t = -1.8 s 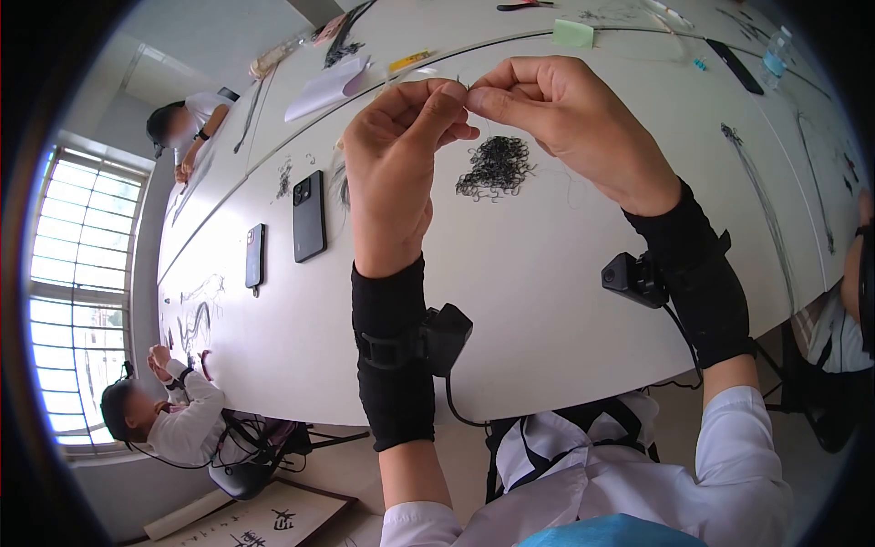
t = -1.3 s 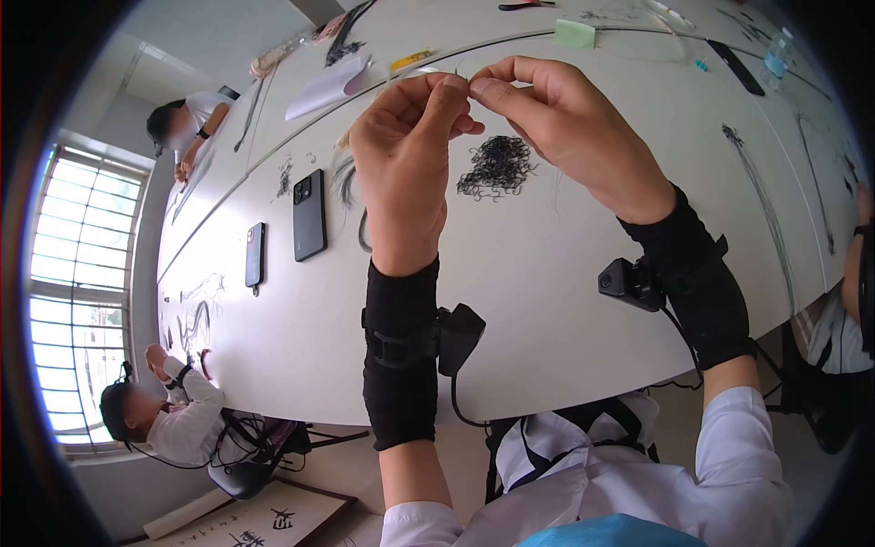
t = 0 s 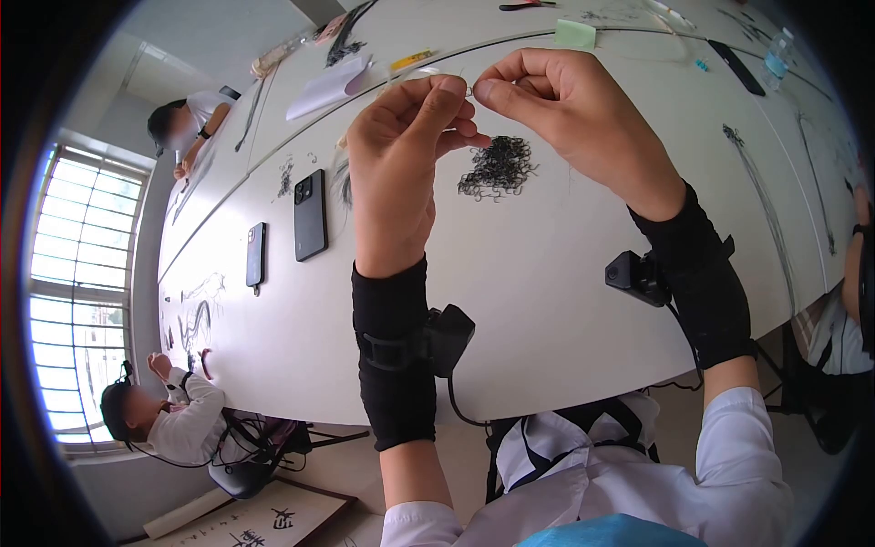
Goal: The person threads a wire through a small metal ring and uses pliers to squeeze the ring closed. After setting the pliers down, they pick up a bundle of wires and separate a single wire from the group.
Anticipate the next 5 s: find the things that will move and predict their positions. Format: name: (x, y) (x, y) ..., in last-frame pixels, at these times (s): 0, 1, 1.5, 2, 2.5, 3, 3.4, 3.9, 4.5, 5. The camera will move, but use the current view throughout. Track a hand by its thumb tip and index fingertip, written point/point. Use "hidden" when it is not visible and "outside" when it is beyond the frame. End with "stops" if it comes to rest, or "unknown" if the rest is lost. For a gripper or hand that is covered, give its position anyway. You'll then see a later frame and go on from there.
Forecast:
red and black pliers: hidden (641, 200) (605, 120) (533, 107) (549, 106) (546, 85) (544, 69) (541, 49) (541, 62) (542, 70)
thin wire with small metal hook and ring: (470, 90) (449, 87) (471, 88) (481, 91) (490, 98) (490, 85) (460, 101) (486, 99) (508, 113) (489, 88)
left hand: (455, 81)/(466, 91) (434, 82)/(447, 89) (460, 79)/(467, 89) (468, 83)/(473, 93) (474, 90)/(479, 101) (458, 97)/(463, 107) (453, 90)/(465, 105) (471, 85)/(485, 101) (489, 101)/(505, 110) (463, 85)/(481, 84)
right hand: (486, 89)/(488, 95) (636, 204)/(652, 165) (623, 131)/(613, 120) (536, 125)/(542, 108) (541, 118)/(552, 106) unknown

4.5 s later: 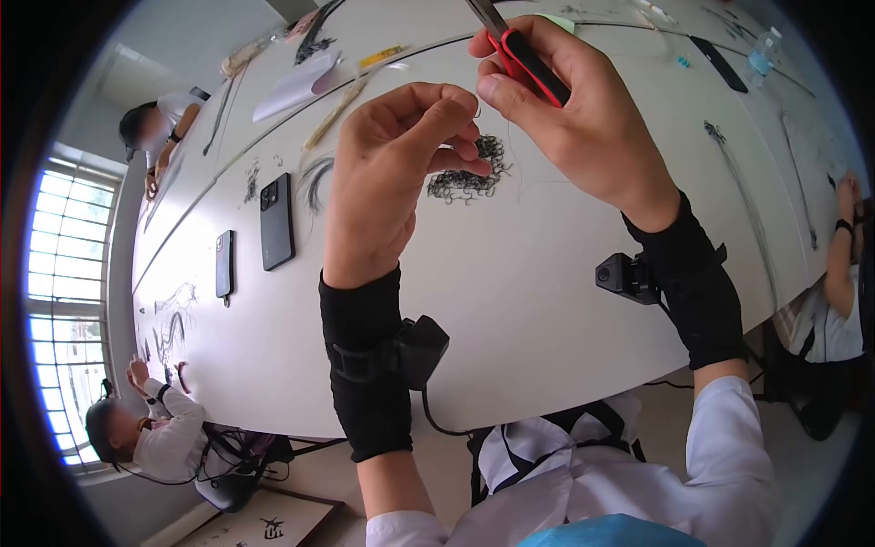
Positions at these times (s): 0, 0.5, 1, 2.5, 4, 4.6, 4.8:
red and black pliers: (517, 53) (517, 62) (528, 50) (485, 97) stops
thin wire with small metal hook and ring: (479, 109) (458, 82) (485, 81) (409, 66) stops
left hand: (457, 96)/(475, 106) (428, 79)/(449, 79) (445, 78)/(451, 66) (409, 77)/(393, 70) (405, 78)/(398, 78) stops
right hand: (479, 77)/(482, 59) (477, 92)/(480, 72) (518, 67)/(485, 68) (459, 117)/(478, 124) stops

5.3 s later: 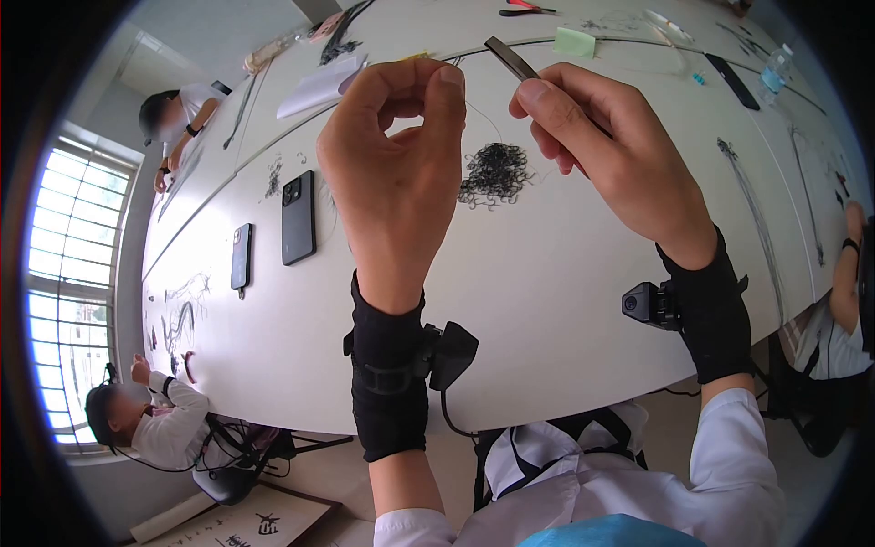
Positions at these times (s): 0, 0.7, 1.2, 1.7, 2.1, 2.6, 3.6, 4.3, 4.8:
red and black pliers: (537, 85) (585, 55) (581, 61) (581, 62) (581, 63) (579, 66) (572, 77) (536, 109) (533, 112)
thin wire with small metal hook and ring: (458, 63) (529, 88) (532, 87) (533, 85) (532, 87) (533, 87) (531, 113) (458, 65) (461, 69)
left hand: (450, 77)/(445, 82) (484, 87)/(479, 87) (521, 92)/(521, 90) (511, 93)/(531, 91) (512, 91)/(533, 89) (512, 94)/(534, 91) (511, 128)/(515, 98) (452, 86)/(440, 77) (456, 92)/(441, 83)
right hand: (526, 96)/(524, 124) (559, 83)/(536, 68) (564, 84)/(533, 70) (571, 86)/(531, 68) (569, 83)/(529, 66) (567, 87)/(531, 76) (567, 97)/(534, 100) (525, 110)/(515, 151) (517, 115)/(522, 157)

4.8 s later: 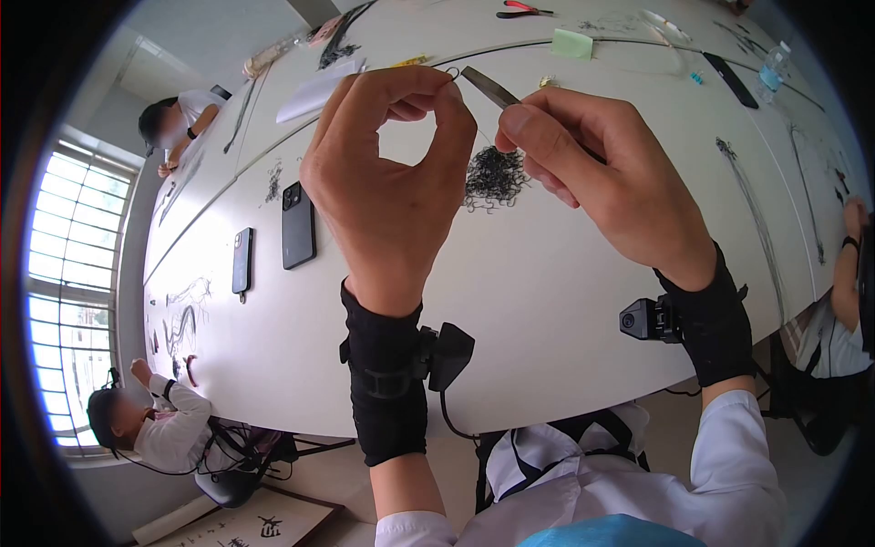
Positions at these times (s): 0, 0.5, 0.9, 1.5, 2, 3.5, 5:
red and black pliers: (526, 115) (547, 81) (562, 74) (578, 59) (574, 68) stops
thin wire with small metal hook and ring: (454, 74) (477, 80) (521, 116) (527, 93) (500, 83) (510, 89) (522, 96)
left hand: (450, 96)/(435, 88) (460, 98)/(456, 87) (498, 118)/(501, 100) (519, 100)/(515, 99) (494, 88)/(490, 88) (492, 87)/(505, 94) (494, 101)/(523, 101)
right hand: (510, 119)/(516, 160) (534, 90)/(513, 118) (546, 103)/(519, 88) (547, 94)/(537, 67) (542, 86)/(537, 92) (539, 92)/(526, 84) (561, 98)/(521, 74)

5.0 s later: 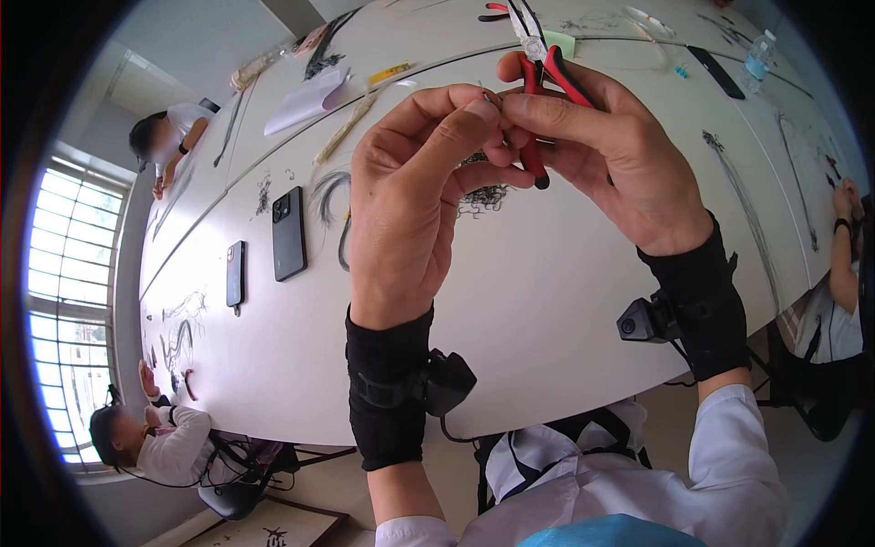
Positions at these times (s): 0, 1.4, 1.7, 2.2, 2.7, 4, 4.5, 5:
red and black pliers: (540, 66) (542, 63) (540, 64) (541, 62) (531, 68) (513, 98) (576, 35) (564, 58)
thin wire with small metal hook and ring: (495, 100) (503, 95) (503, 95) (502, 93) (514, 97) (509, 131) (509, 76) (498, 91)
left hand: (466, 107)/(496, 105) (485, 104)/(504, 102) (487, 107)/(503, 103) (483, 103)/(502, 101) (475, 101)/(469, 65) (474, 149)/(477, 118) (465, 92)/(469, 96) (479, 98)/(491, 92)
right hand: (533, 99)/(495, 77) (537, 86)/(501, 83) (537, 89)/(499, 85) (537, 89)/(500, 82) (546, 89)/(503, 90) (541, 116)/(495, 129) (534, 79)/(532, 43) (517, 104)/(523, 55)

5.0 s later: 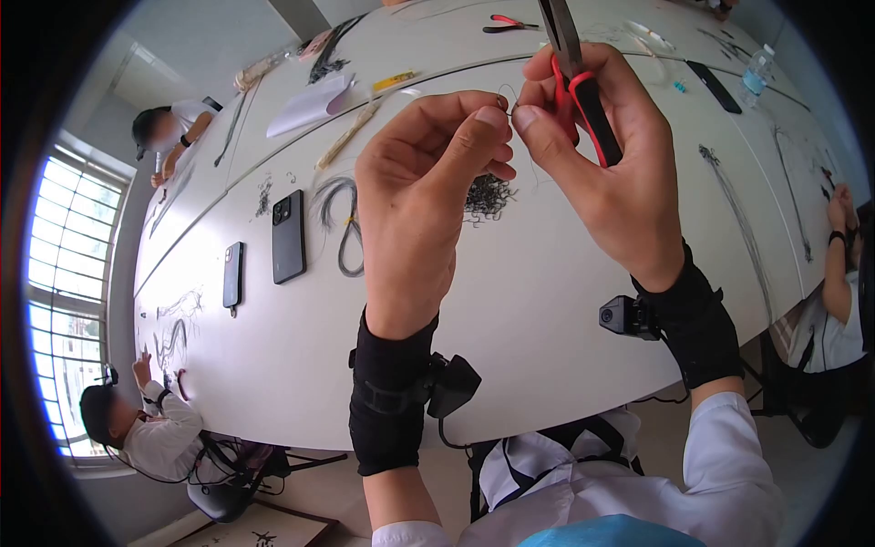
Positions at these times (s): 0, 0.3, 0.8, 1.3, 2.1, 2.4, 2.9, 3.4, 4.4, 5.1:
red and black pliers: (574, 83) (571, 93) (568, 224) (578, 235) (583, 240) stops
thin wire with small metal hook and ring: (507, 109) (508, 108) (452, 92) (463, 99) (558, 173) (557, 166) (575, 163) (615, 180) (751, 198) (708, 158)
left hand: (489, 115)/(499, 110) (496, 106)/(504, 110) (446, 110)/(439, 102) (463, 118)/(448, 103) (537, 178)/(539, 159) (528, 165)/(528, 156) (539, 163)/(539, 150) (569, 189)/(577, 163) (401, 119)/(386, 77) (410, 122)/(394, 84)
right hand: (525, 122)/(532, 75) (524, 122)/(530, 77) (571, 236)/(571, 218) (575, 247)/(567, 215) (576, 175)/(562, 174) (618, 180)/(593, 189) (722, 166)/(717, 143) (637, 199)/(639, 176) (751, 202)/(753, 199) (718, 162)/(715, 160)

